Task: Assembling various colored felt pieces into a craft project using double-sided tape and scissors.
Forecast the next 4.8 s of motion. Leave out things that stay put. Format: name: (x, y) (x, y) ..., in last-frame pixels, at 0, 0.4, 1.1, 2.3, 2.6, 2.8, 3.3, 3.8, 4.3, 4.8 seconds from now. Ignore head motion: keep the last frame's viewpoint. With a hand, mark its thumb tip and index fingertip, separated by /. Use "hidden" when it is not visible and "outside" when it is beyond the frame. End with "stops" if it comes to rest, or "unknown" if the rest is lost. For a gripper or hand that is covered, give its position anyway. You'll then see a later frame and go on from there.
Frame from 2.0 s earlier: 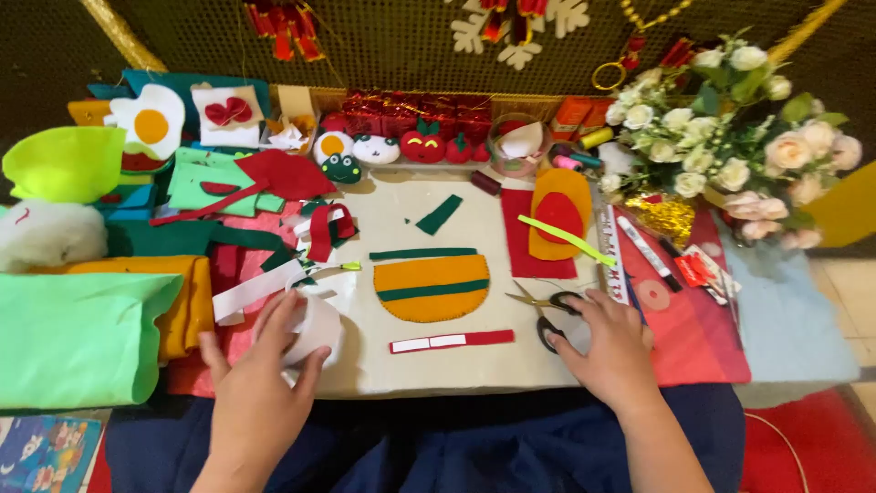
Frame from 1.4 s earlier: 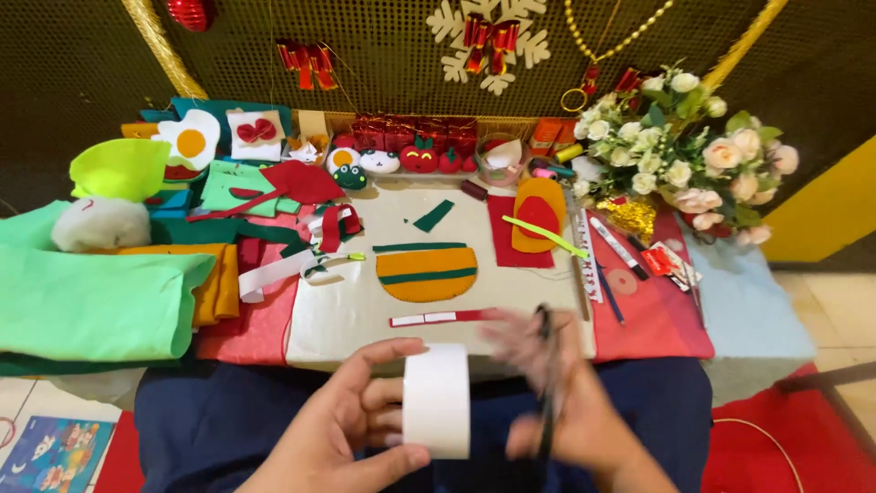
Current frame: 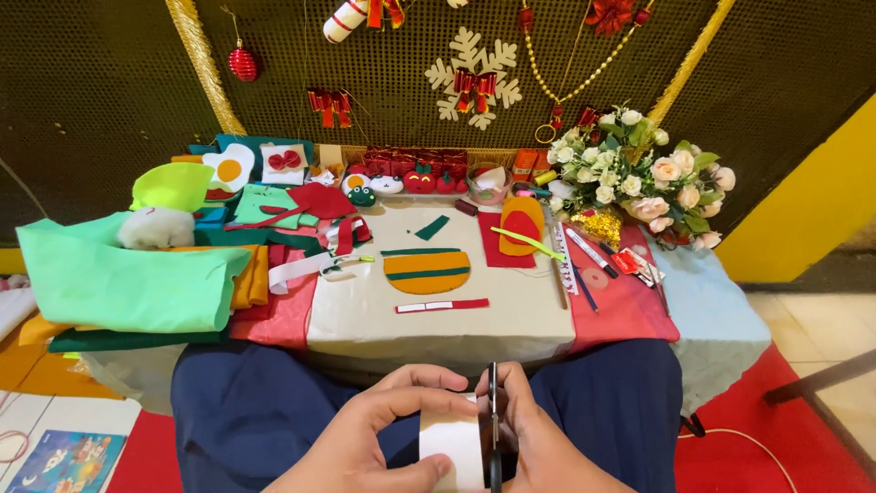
black-handled scissors: (494, 425) (500, 421) (535, 423) (536, 405) (537, 405) (537, 405) (538, 406) (535, 405) (534, 406) (508, 405)
left hand: (447, 456)/(476, 413) (453, 449)/(452, 400) (455, 426)/(474, 395) (459, 433)/(481, 395) (460, 434)/(481, 394) (460, 436)/(482, 395) (462, 437)/(483, 395) (457, 436)/(476, 389) stops
right hand: (463, 486)/(477, 401) (466, 475)/(482, 396) (534, 482)/(520, 386) (538, 448)/(566, 406) (539, 448)/(566, 404) (542, 449)/(566, 410) (544, 450)/(568, 404) (538, 444)/(565, 396) (537, 445)/(565, 398) (517, 444)/(544, 396)

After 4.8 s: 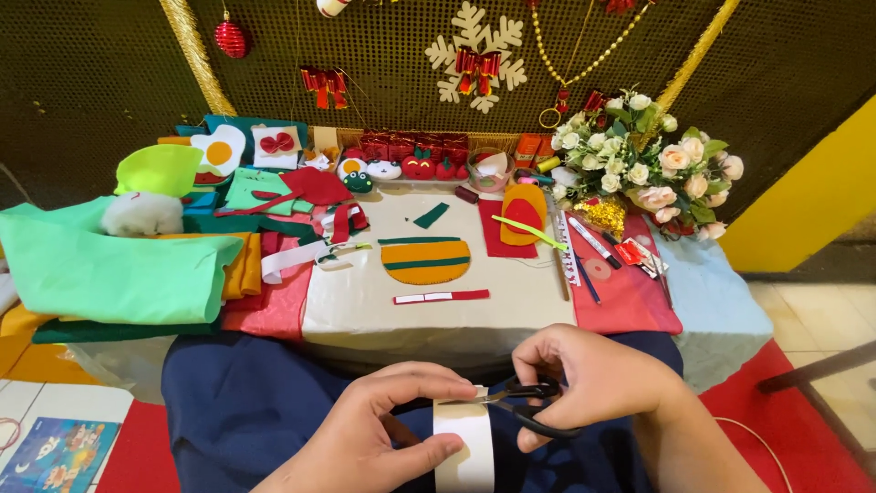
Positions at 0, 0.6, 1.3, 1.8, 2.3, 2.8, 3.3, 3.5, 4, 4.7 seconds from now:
white double-sided tape roll: (464, 442) (462, 442) (458, 420) (364, 321) (295, 279) (298, 286) stops
black-handled scissors: (509, 401) (532, 396) (479, 367) (490, 301) (519, 284) stops
red felt strip with tape: (441, 296) (441, 296) (441, 296) (441, 296) (441, 296) (441, 296) (442, 276) (443, 289) stops
small white piece of tape: hidden (472, 362) (449, 325) (459, 314) (467, 306) (474, 299) (500, 290) (472, 295) stops
left hand: (461, 439)/(478, 392) (457, 449)/(469, 371) (453, 417)/(446, 338) (362, 302)/(349, 252) (357, 269)/(343, 223) (460, 322)/(460, 262) (478, 320)/(453, 279) (484, 340)/(453, 288) (481, 346)/(457, 298) (476, 340)/(462, 300)
right hand: (519, 444)/(548, 394) (529, 432)/(555, 396) (457, 386)/(464, 361) (463, 301)/(477, 283) (524, 285)/(528, 267) (484, 300)/(483, 301) (515, 292)/(511, 291) (483, 293)/(484, 294) stops

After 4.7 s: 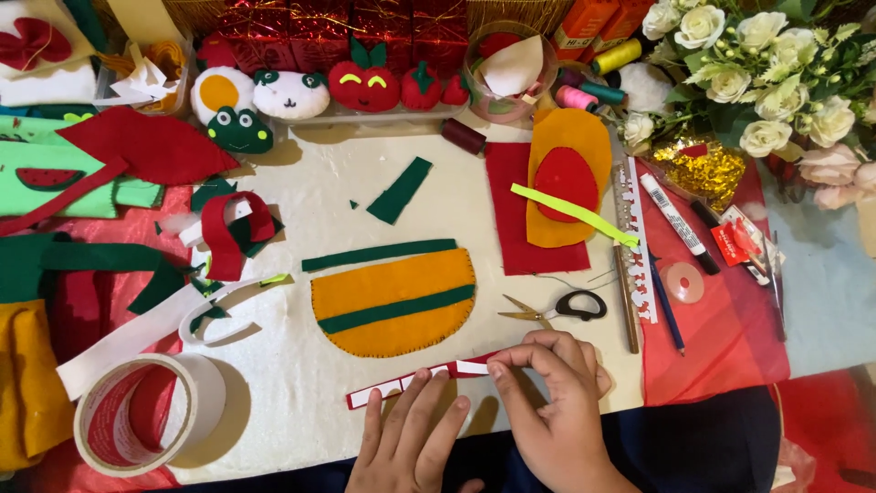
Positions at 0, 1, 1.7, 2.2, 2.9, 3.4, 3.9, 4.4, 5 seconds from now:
red felt strip with tape: (430, 377) (430, 377) (430, 376) (429, 378) (416, 392) (432, 420) (403, 400) (408, 331) (393, 287)
small white piece of tape: (472, 367) (465, 366) (466, 365) (472, 364) (467, 389) (474, 428) hidden hidden hidden
left hand: (490, 471)/(464, 400) (476, 463)/(468, 394) (483, 450)/(474, 378) (461, 467)/(469, 376) (468, 436)/(442, 373) (465, 450)/(453, 405) (372, 396)/(375, 381) (343, 353)/(347, 330) (325, 312)/(315, 297)
right hand: (495, 367)/(494, 363) (484, 361)/(483, 358) (476, 363)/(490, 361) (493, 359)/(515, 348) (494, 385)/(494, 346) (490, 379)/(495, 376) (433, 440)/(435, 395) (487, 330)/(480, 293) (469, 277)/(489, 250)

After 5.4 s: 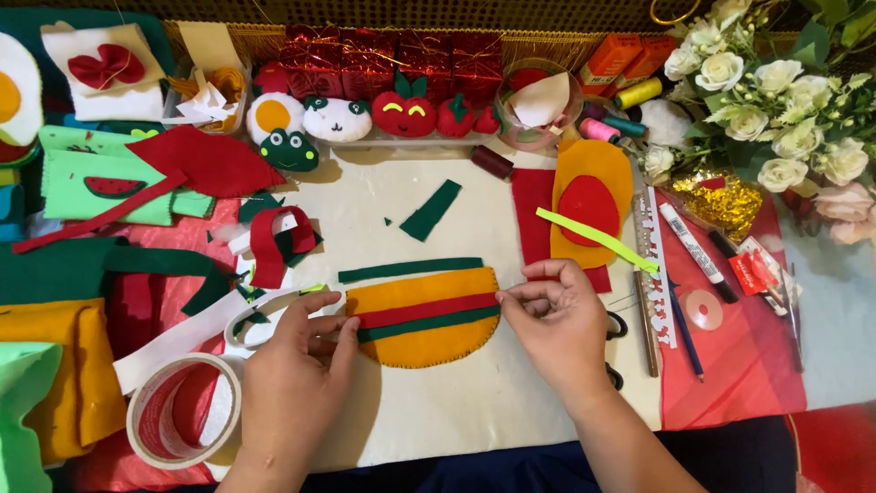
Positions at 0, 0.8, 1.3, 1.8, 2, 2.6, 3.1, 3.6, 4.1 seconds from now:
left hand: (355, 325)/(338, 297) (356, 328)/(328, 294) (485, 415)/(440, 326) (483, 415)/(428, 323) (483, 414)/(416, 321) (488, 422)/(417, 325) (380, 342)/(377, 301) (379, 353)/(402, 313) (462, 397)/(434, 312)
right hand: (497, 297)/(523, 279) (492, 295)/(521, 280) (494, 298)/(522, 285) (503, 305)/(523, 272) (499, 314)/(495, 288) (501, 329)/(486, 305) (487, 313)/(484, 282) (491, 324)/(457, 305) (507, 322)/(484, 289)

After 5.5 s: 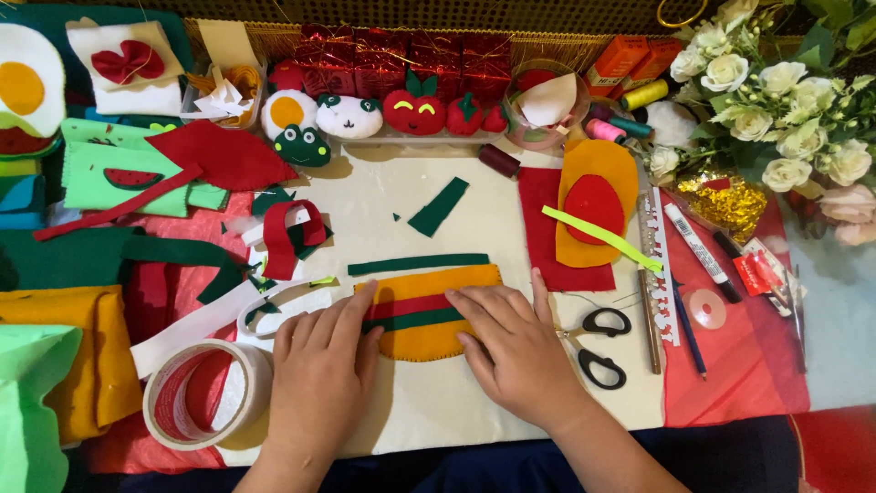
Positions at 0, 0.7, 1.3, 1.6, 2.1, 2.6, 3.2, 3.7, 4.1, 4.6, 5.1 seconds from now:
red felt strip with tape: (419, 304) (405, 309) (419, 354) (436, 383) (456, 394) (470, 423) outside outside outside outside outside
left hand: (374, 331)/(371, 286) (371, 329)/(367, 293) (388, 363)/(357, 373) (415, 392)/(402, 397) (414, 405)/(409, 370) (430, 441)/(439, 441) outside outside outside unknown
right hand: (461, 336)/(449, 294) (421, 316)/(420, 306) (437, 344)/(445, 354) (469, 379)/(467, 378) (484, 391)/(480, 355) (495, 426)/(481, 378) (485, 485)/(460, 486) outside outside outside outside

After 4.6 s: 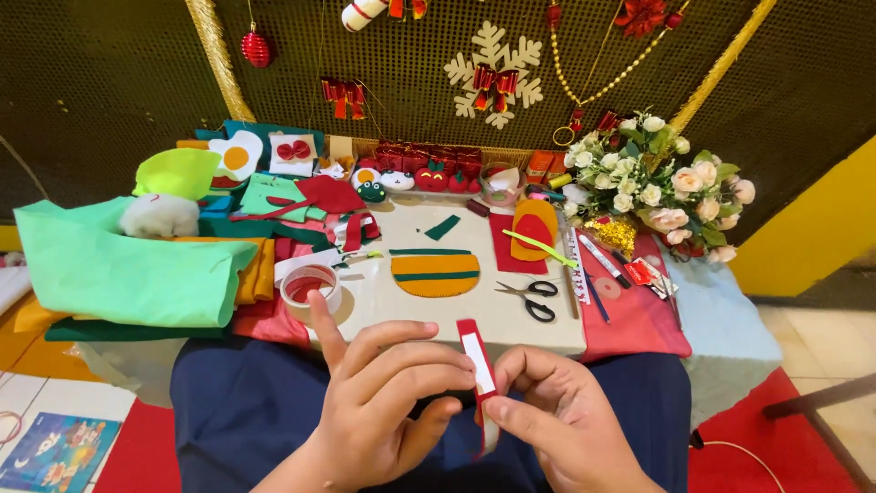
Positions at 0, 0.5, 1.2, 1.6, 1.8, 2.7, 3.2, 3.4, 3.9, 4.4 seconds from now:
red felt strip with tape: (486, 393) (482, 382) (477, 377) (476, 380) (475, 384) (479, 375) (480, 372) (479, 370) (475, 379) (483, 383)
left hand: (452, 400)/(466, 387) (472, 385)/(461, 387) (465, 369)/(459, 381) (465, 381)/(454, 390) (462, 388)/(454, 393) (473, 368)/(464, 378) (462, 378)/(471, 371) (473, 374)/(461, 379) (464, 383)/(453, 391) (474, 397)/(467, 392)
right hand: (483, 398)/(495, 401) (485, 393)/(488, 390) (476, 389)/(484, 390) (474, 392)/(482, 395) (475, 395)/(482, 401) (479, 388)/(476, 386) (484, 382)/(481, 383) (485, 381)/(484, 383) (479, 388)/(476, 391) (486, 394)/(484, 399)

